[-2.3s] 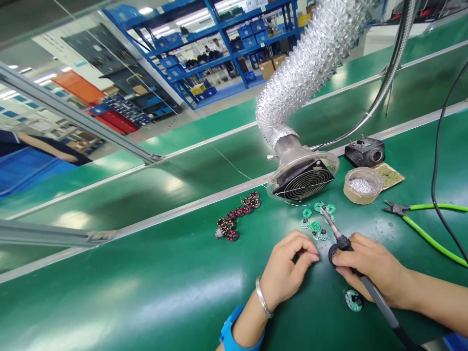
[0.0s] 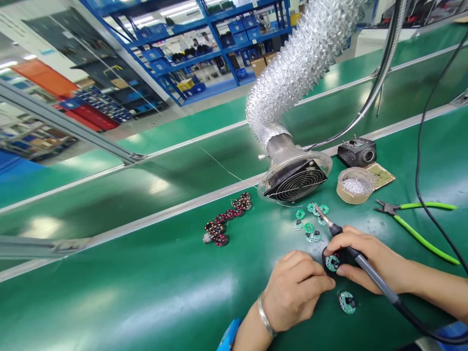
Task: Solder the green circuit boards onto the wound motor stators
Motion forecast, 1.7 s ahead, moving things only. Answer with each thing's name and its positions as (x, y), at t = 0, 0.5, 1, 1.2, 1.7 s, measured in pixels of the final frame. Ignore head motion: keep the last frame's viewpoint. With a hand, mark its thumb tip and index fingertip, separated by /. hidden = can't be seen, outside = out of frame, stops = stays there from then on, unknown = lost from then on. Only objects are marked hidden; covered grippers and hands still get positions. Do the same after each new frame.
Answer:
left hand: (322, 280)/(335, 285) (331, 270)/(331, 261) (329, 271)/(332, 261) (326, 270)/(328, 268) (326, 268)/(327, 271)

